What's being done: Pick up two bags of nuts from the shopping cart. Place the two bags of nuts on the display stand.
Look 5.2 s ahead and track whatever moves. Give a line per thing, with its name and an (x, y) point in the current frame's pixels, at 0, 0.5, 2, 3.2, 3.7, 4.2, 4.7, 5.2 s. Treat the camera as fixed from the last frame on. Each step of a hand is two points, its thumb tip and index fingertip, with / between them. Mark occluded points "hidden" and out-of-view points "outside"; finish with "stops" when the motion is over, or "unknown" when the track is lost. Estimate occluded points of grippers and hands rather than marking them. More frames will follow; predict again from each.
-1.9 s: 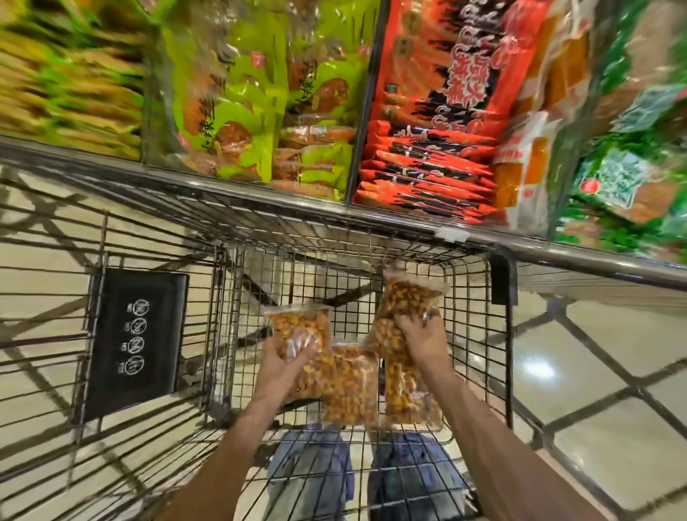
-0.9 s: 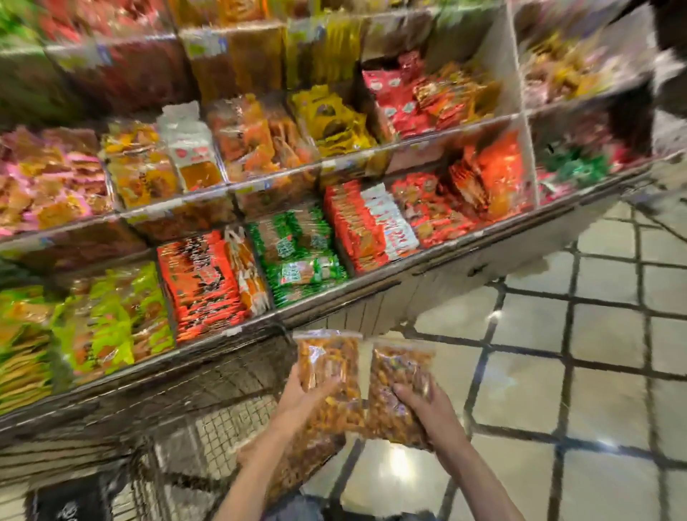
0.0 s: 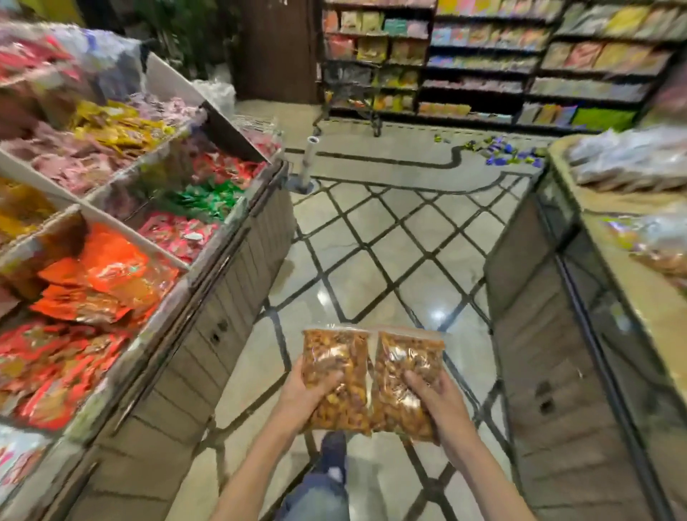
clear bag of almonds: (337, 379) (414, 253) (578, 165) outside outside outside stops
clear bag of almonds: (408, 384) (464, 272) (597, 183) (665, 194) (664, 192) outside outside outside
left hand: (346, 373)/(328, 352) (424, 240)/(413, 232) (589, 151)/(592, 155) outside outside outside outside (659, 152)/(680, 163)
right hand: (402, 374)/(409, 360) (462, 260)/(470, 262) (609, 160)/(621, 194) (685, 174)/(681, 201) (679, 177)/(681, 194) outside outside (659, 169)/outside

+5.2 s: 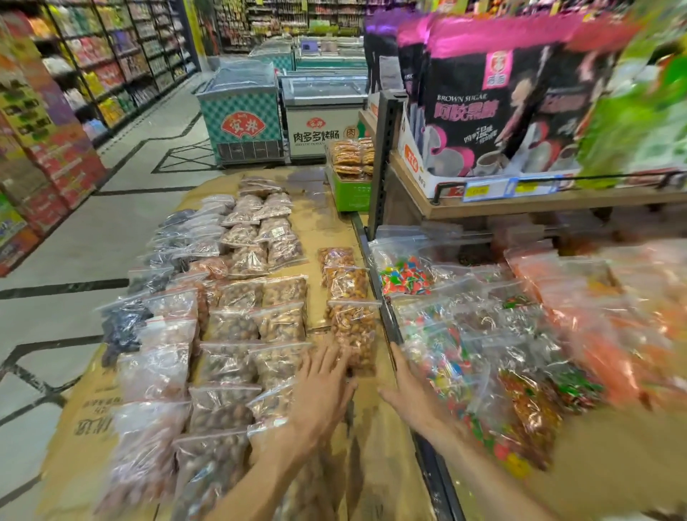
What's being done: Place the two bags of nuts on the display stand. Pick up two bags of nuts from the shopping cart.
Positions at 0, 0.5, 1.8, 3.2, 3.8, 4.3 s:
left hand: (355, 378)/(348, 343) outside/(460, 470) outside unknown
right hand: (377, 381)/(395, 336) outside/(520, 487) outside unknown

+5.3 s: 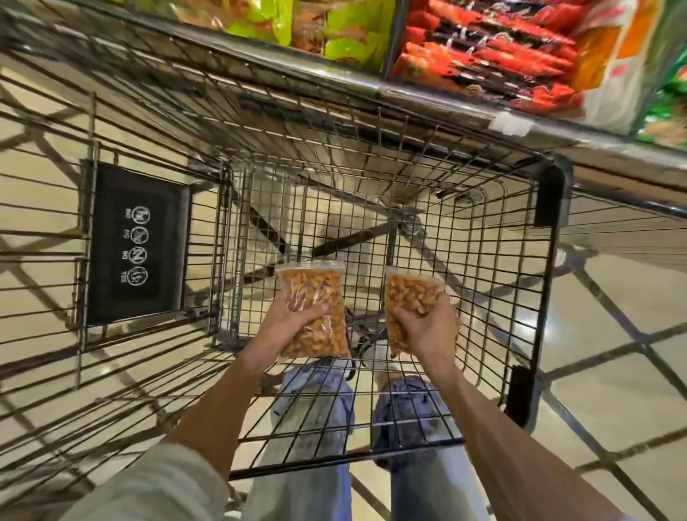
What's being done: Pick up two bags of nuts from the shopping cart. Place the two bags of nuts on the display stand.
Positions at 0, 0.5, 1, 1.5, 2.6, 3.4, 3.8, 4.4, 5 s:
clear bag of almonds: (312, 309) (319, 317) (453, 444) outside outside outside outside outside outside
clear bag of almonds: (414, 312) (426, 321) (566, 448) outside outside outside outside outside outside
left hand: (328, 310)/(311, 286) (339, 331)/(304, 287) outside/(450, 383) outside outside outside outside outside outside
right hand: (389, 312)/(420, 300) (430, 323)/(436, 307) outside/(632, 458) outside unknown

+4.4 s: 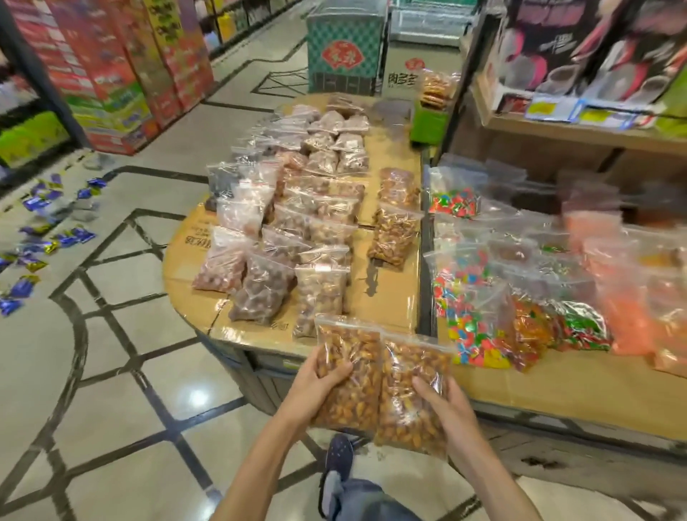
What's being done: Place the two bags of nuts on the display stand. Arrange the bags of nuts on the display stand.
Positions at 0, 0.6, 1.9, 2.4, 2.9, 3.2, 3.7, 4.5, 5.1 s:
clear bag of almonds: (348, 376) (390, 275) (393, 251) stops
clear bag of almonds: (413, 393) (429, 316) (391, 295) stops
left hand: (353, 364)/(342, 344) (397, 271)/(387, 256) (378, 295)/(364, 276) (380, 297)/(368, 268) (363, 264)/(361, 245) (331, 246)/(328, 225) (307, 210)/(303, 197) (301, 203)/(282, 193) (297, 194)/(281, 189)
right hand: (411, 376)/(424, 357) (432, 285)/(447, 297) (390, 291)/(413, 278) (392, 300)/(421, 276) (376, 279)/(401, 250) (353, 261)/(377, 236) (326, 222)/(352, 204) (325, 203)/(357, 193) (335, 201)/(364, 197)

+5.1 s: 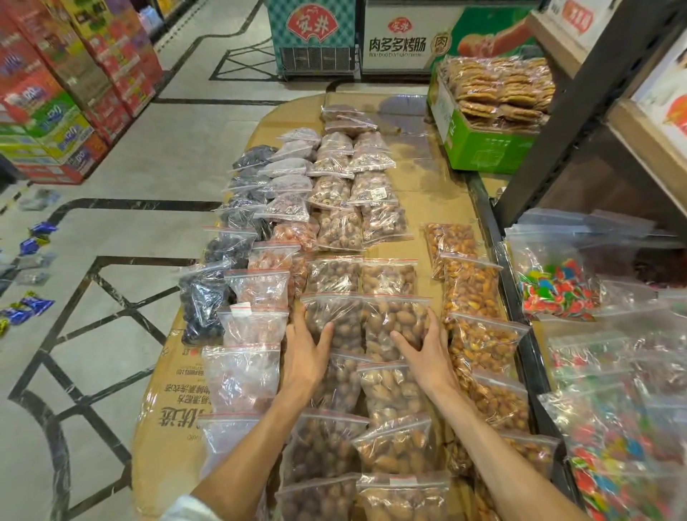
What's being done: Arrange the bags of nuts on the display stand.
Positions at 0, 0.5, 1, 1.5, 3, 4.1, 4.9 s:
clear bag of dark round nuts: (338, 381) (338, 381) (334, 383) (333, 374) (335, 356) stops
clear bag of pecans: (391, 391) (391, 391) (394, 391) (397, 382) (400, 364) stops
clear bag of dark round nuts: (323, 444) (323, 444) (323, 444) (323, 444) (333, 443) (335, 409) (335, 409)
clear bag of pecans: (395, 446) (395, 446) (395, 446) (395, 446) (407, 447) (410, 411) (410, 411)
clear bag of dark round nuts: (317, 501) (317, 501) (317, 501) (317, 501) (317, 501) outside (336, 512)
clear bag of pecans: (403, 500) (403, 500) (403, 500) (403, 500) (403, 500) outside (411, 504)
left hand: (329, 321)/(300, 303) (338, 342)/(303, 312) (340, 389)/(313, 352) (336, 377)/(307, 348) (327, 449)/(317, 421) (340, 499)/(296, 428) (342, 513)/(317, 461)
right hand: (393, 328)/(430, 304) (394, 351)/(438, 324) (388, 401)/(419, 376) (396, 377)/(423, 353) (410, 441)/(421, 417) (399, 494)/(449, 434) outside/(432, 460)

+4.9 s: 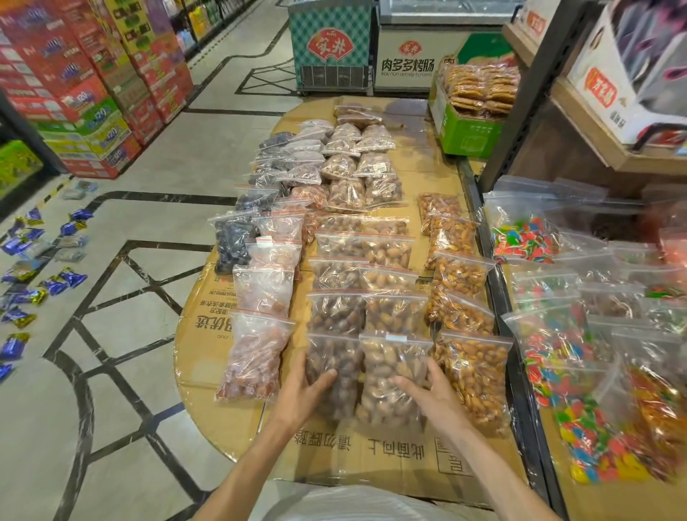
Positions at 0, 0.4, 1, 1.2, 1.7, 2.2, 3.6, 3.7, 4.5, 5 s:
clear bag of almonds: (460, 275) (460, 275) (460, 275) (460, 275) (460, 275) (460, 275) (470, 264) (471, 263) (479, 256) (479, 256)
clear bag of dark round nuts: (333, 376) (333, 366) (334, 356) stops
clear bag of pecans: (392, 379) (390, 368) (391, 368) (389, 362) stops
left hand: (337, 370)/(319, 341) (329, 359)/(310, 338) (343, 334)/(321, 301) (385, 308)/(375, 278) (455, 253)/(443, 232) (449, 236)/(435, 217) (450, 277)/(433, 257) (451, 276)/(432, 256) (465, 308)/(442, 285) (452, 318)/(437, 299)
right hand: (389, 372)/(410, 345) (389, 359)/(413, 334) (400, 347)/(434, 311) (419, 324)/(449, 289) (472, 255)/(496, 236) (450, 236)/(466, 237) (466, 283)/(484, 256) (466, 281)/(485, 257) (475, 316)/(501, 296) (476, 323)/(492, 319)

